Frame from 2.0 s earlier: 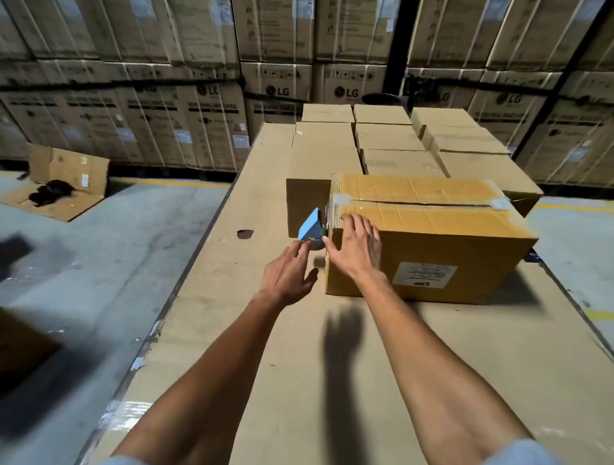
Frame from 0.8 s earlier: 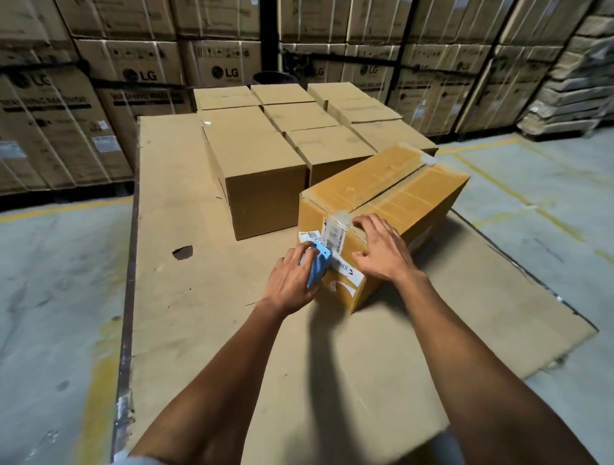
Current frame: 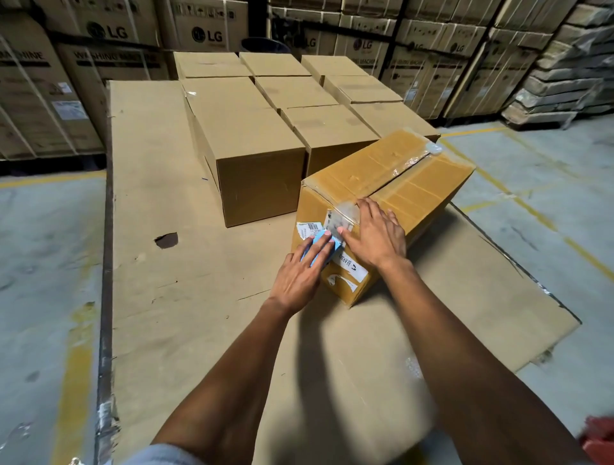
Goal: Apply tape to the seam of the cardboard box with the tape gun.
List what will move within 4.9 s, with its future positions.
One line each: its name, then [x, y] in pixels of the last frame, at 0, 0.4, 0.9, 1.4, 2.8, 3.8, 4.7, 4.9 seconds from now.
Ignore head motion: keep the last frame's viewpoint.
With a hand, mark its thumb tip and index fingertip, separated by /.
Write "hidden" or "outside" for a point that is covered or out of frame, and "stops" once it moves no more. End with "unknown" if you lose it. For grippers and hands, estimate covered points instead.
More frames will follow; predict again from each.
left hand: [314, 278]/[328, 241] [312, 277]/[324, 241] [325, 275]/[331, 239] [328, 277]/[333, 238] [315, 273]/[332, 239] [312, 276]/[328, 242] [321, 274]/[331, 243] [319, 272]/[330, 241]
right hand: [340, 226]/[361, 200] [339, 226]/[362, 200] [338, 236]/[359, 197] [342, 239]/[357, 198] [339, 245]/[361, 201] [323, 230]/[360, 192] [324, 232]/[352, 186] [333, 229]/[355, 195]

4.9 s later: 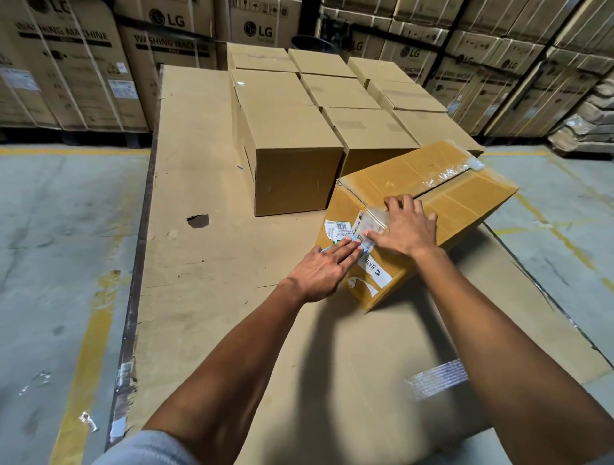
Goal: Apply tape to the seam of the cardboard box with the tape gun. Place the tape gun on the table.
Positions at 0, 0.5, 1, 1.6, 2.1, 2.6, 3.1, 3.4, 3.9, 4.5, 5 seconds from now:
blue tape gun with clear tape roll: [345, 249] [327, 293] [336, 249] [330, 252] [338, 254] [341, 257] [349, 245] [336, 241] [293, 262] [280, 278] [280, 281]
left hand: [342, 272]/[358, 242] [318, 306]/[337, 289] [322, 274]/[343, 247] [326, 274]/[340, 248] [329, 245]/[334, 220] [335, 231]/[340, 224] [344, 274]/[360, 221] [322, 255]/[337, 230] [277, 273]/[291, 250] [273, 288]/[281, 262] [275, 287]/[276, 258]
right hand: [363, 230]/[390, 199] [364, 230]/[390, 197] [364, 212]/[390, 198] [359, 224]/[389, 199] [369, 227]/[361, 197] [349, 234]/[345, 223] [349, 226]/[339, 224] [344, 227]/[332, 230] [309, 258]/[307, 260] [301, 275]/[296, 277] [302, 284]/[298, 281]

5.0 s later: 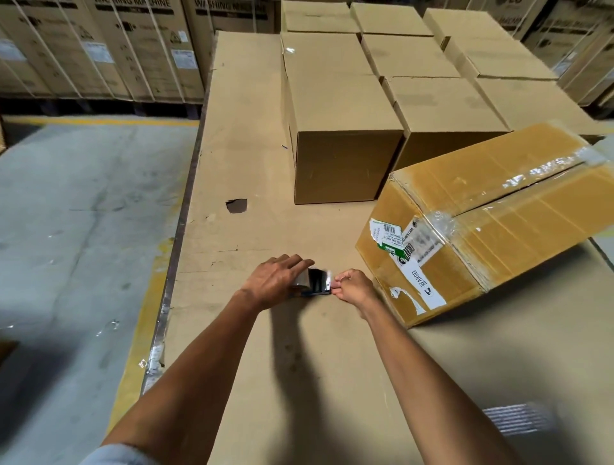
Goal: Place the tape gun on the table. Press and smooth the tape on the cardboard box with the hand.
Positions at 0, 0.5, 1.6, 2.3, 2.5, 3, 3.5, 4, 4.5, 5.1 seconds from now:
left hand: [307, 289]/[310, 257] [343, 267]/[336, 228] [421, 217]/[387, 218] [452, 248]/[418, 220] [447, 246]/[410, 227] [450, 245]/[423, 220] [450, 250]/[411, 231] [449, 251]/[422, 225] [459, 265]/[438, 233] [455, 265]/[418, 244]
right hand: [338, 288]/[333, 284] [365, 243]/[354, 237] [445, 211]/[471, 185] [450, 233]/[433, 206] [451, 232]/[441, 201] [455, 233]/[433, 207] [460, 240]/[440, 205] [452, 239]/[436, 209] [469, 246]/[445, 225] [472, 246]/[459, 216]

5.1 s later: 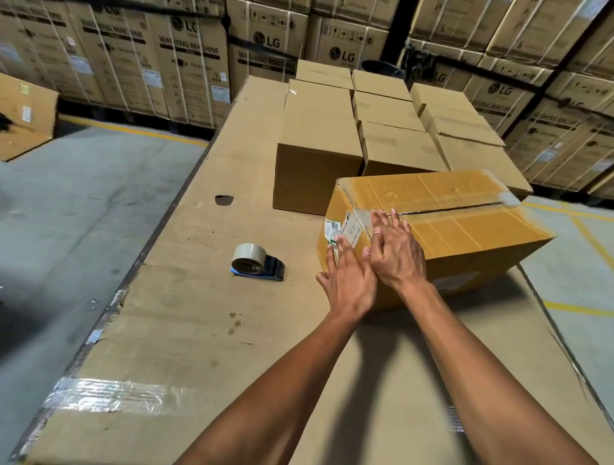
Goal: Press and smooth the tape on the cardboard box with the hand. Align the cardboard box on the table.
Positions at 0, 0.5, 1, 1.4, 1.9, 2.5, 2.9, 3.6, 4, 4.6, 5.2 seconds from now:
blue tape gun with clear tape roll: [256, 263] [256, 263] [256, 263] [256, 263] [256, 263] [246, 258] [264, 266] [269, 269] [270, 268] [269, 265] [267, 264]
left hand: [365, 249]/[345, 234] [377, 249]/[354, 231] [360, 232]/[350, 212] [361, 233]/[351, 213] [349, 238]/[335, 237] [276, 266]/[276, 238] [257, 273]/[262, 242] [255, 280]/[270, 258] [255, 280]/[273, 263] [256, 268]/[268, 255] [253, 263]/[263, 252]
right hand: [376, 232]/[377, 214] [376, 232]/[380, 223] [365, 233]/[360, 204] [364, 233]/[365, 206] [374, 231]/[385, 209] [304, 258]/[304, 247] [283, 265]/[289, 265] [282, 269]/[287, 266] [284, 271]/[290, 264] [289, 275]/[294, 265] [297, 272]/[302, 262]

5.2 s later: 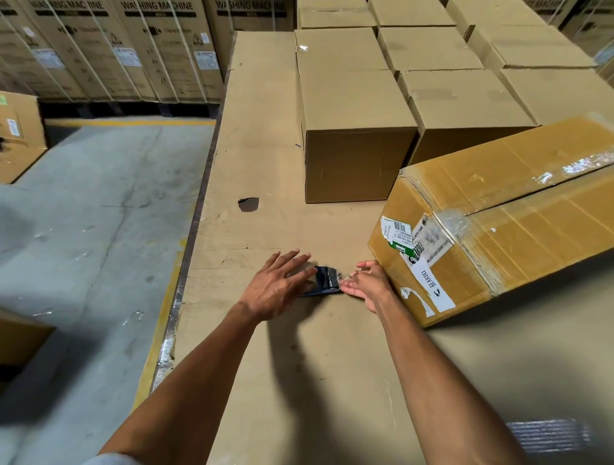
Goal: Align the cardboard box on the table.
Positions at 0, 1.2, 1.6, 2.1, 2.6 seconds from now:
yellow-brown cardboard box with labels: [504, 217] [504, 217] [503, 225] [485, 217] [466, 207]
blue tape gun with clear tape roll: [319, 281] [299, 285] stops
left hand: [305, 285]/[312, 268] [328, 295]/[324, 261] [440, 289]/[424, 247] [541, 297]/[545, 263] [461, 243]/[474, 219]
right hand: [354, 281]/[356, 268] [371, 256]/[364, 243] [477, 248]/[460, 232] [583, 269]/[600, 220] [569, 237]/[581, 194]

